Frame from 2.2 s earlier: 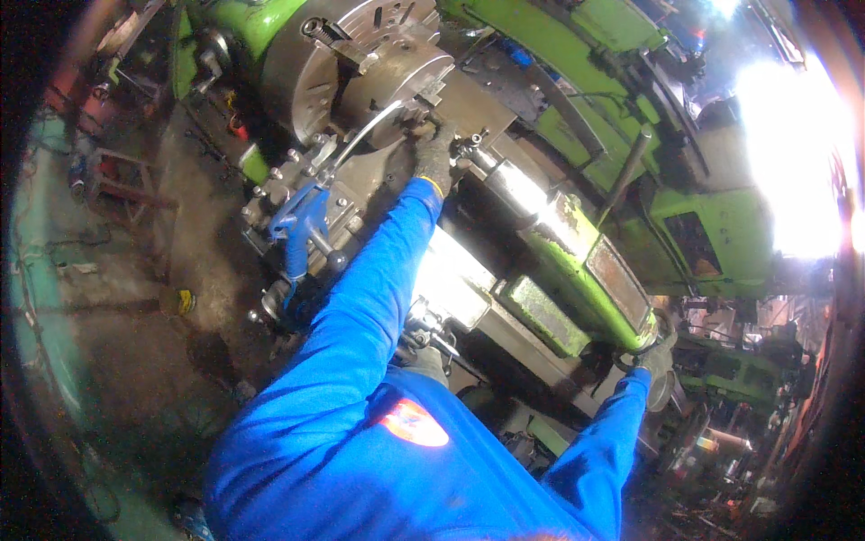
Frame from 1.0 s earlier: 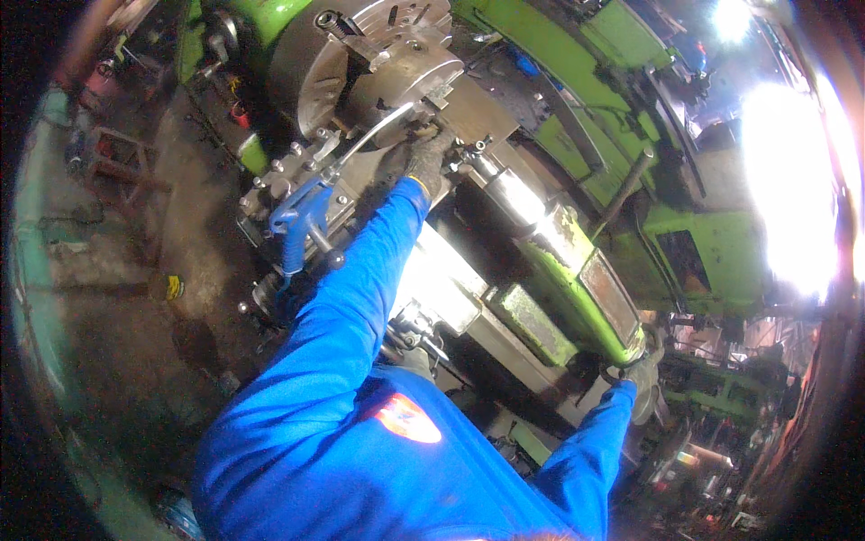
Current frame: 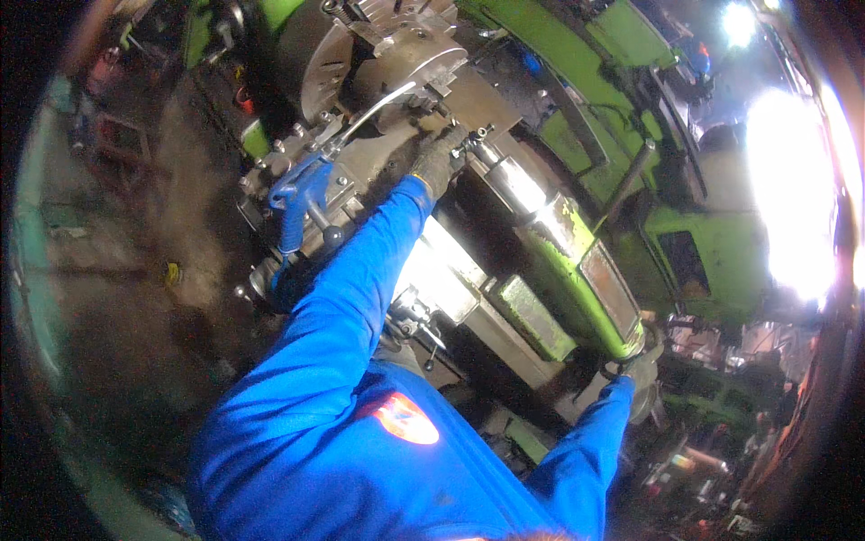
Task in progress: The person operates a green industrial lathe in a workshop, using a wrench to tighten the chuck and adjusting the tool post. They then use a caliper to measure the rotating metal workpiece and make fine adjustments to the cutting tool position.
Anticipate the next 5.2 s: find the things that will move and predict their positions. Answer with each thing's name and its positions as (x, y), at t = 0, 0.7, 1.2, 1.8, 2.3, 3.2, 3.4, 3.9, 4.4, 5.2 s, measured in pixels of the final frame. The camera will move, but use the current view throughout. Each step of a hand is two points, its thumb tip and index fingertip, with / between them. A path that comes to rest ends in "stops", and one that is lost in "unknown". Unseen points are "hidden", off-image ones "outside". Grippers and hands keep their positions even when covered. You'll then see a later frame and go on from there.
steel tap wrench with bit: (474, 138) (472, 137) (471, 137) (472, 137) (478, 141) (455, 136) (460, 147) (453, 133) (481, 149) (481, 149)
left hand: (458, 130)/(463, 132) (463, 150)/(461, 132) (458, 127)/(461, 129) (464, 145)/(464, 133) (462, 156)/(467, 139) (448, 155)/(453, 131) (454, 160)/(450, 150) (428, 117)/(445, 120) (432, 285)/(420, 270) (444, 316)/(423, 306)

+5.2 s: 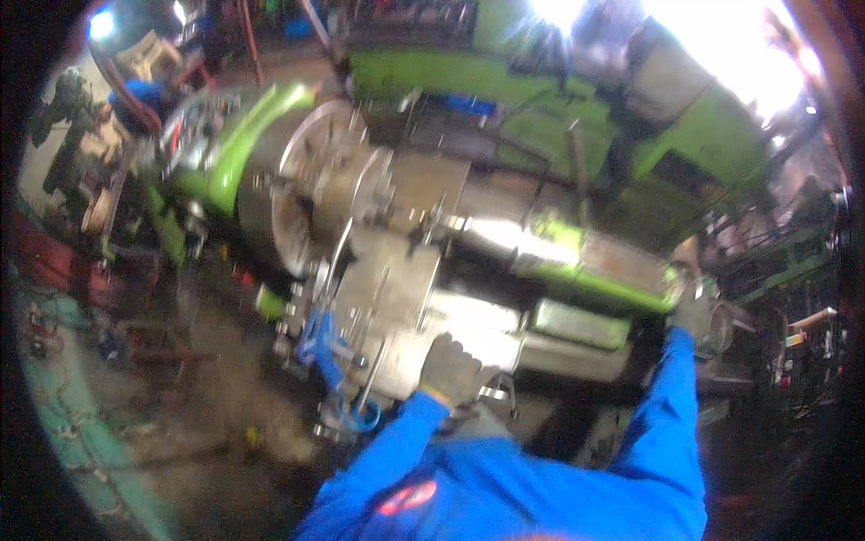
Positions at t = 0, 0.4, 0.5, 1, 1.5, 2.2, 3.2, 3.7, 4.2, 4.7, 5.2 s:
left hand: (496, 369)/(476, 369) (494, 360)/(469, 358) (491, 360)/(465, 359) (455, 280)/(448, 272) (438, 213)/(441, 214) (431, 216)/(430, 213) (428, 210)/(433, 214) (431, 213)/(436, 213) (439, 212)/(441, 215) (444, 218)/(439, 216) (438, 212)/(442, 215)
right hand: (695, 284)/(704, 280) (701, 281)/(707, 277) (698, 278)/(703, 275) (669, 254)/(681, 252) (616, 228)/(630, 230) (621, 231)/(632, 229) stops

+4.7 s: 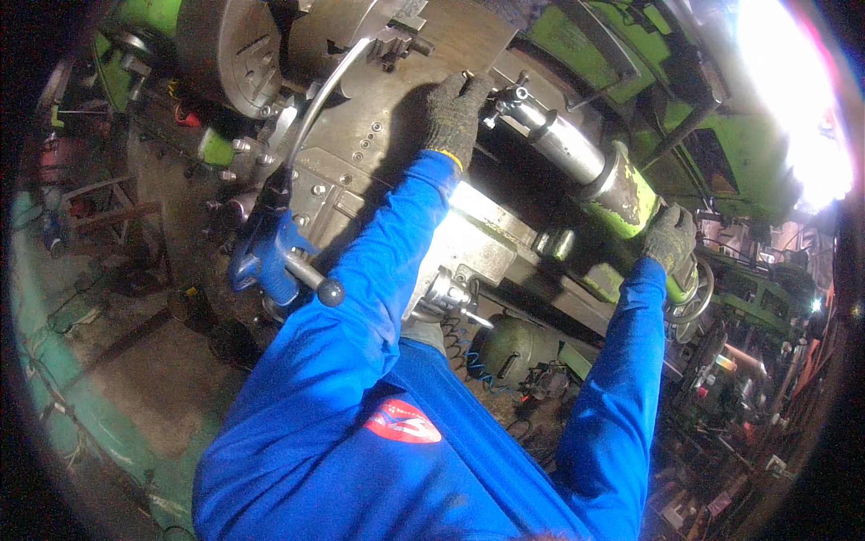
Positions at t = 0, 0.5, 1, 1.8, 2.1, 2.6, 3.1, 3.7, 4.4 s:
left hand: (492, 91)/(482, 85) (488, 80)/(486, 84) (481, 79)/(478, 82) (478, 75)/(484, 80) (481, 77)/(480, 77) (479, 75)/(481, 77) (478, 76)/(478, 75) (460, 75)/(463, 78) (480, 284)/(477, 265)

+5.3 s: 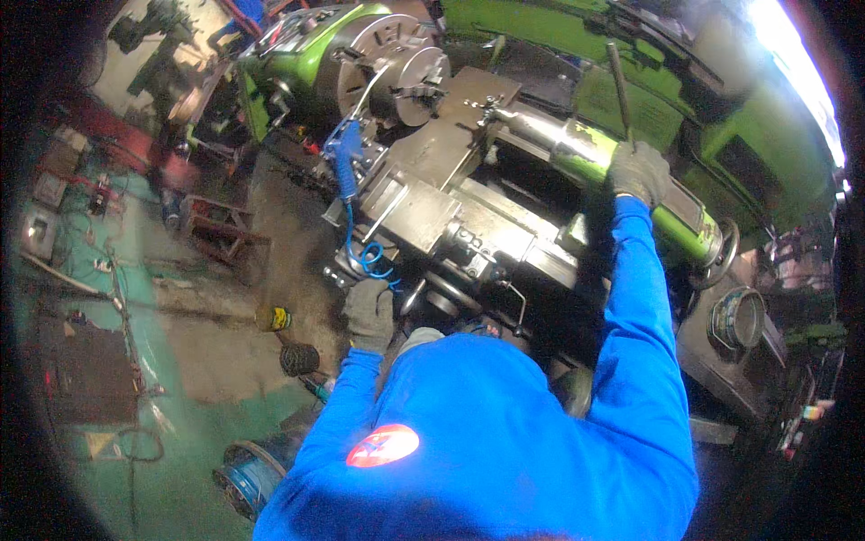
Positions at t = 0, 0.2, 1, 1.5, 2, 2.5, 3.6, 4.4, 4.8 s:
left hand: (388, 295)/(384, 285) (380, 345)/(376, 336) (362, 392)/(361, 388) (351, 382)/(347, 378) (366, 318)/(364, 309) (463, 212)/(453, 195) stops
right hand: (632, 144)/(640, 152) (627, 143)/(641, 153) (537, 382)/(549, 385) (530, 351)/(544, 349) (569, 153)/(577, 149) (522, 105)/(532, 108) (518, 104)/(529, 108) (518, 103)/(529, 105) (519, 99)/(530, 101)

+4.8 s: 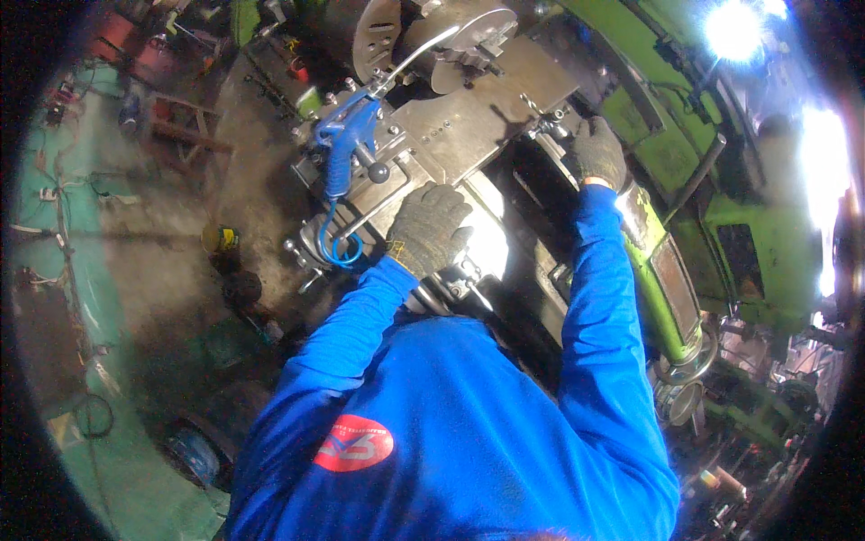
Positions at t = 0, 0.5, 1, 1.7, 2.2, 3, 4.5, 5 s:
steel tap wrench with bit: (550, 122) (550, 122) (528, 122) (523, 120) (516, 122) (515, 123) (543, 137) (537, 137)
left hand: (469, 233)/(467, 209) (474, 231)/(471, 210) (463, 232)/(460, 211) (463, 231)/(457, 215) (464, 230)/(462, 211) (470, 227)/(468, 208) (529, 119)/(528, 105) (477, 214)/(476, 195)
right hand: (586, 121)/(592, 123) (587, 136)/(593, 127) (505, 151)/(508, 145) (499, 146)/(495, 142) (494, 149)/(494, 143) (497, 150)/(496, 142) (512, 160)/(514, 155) (534, 152)/(523, 133)

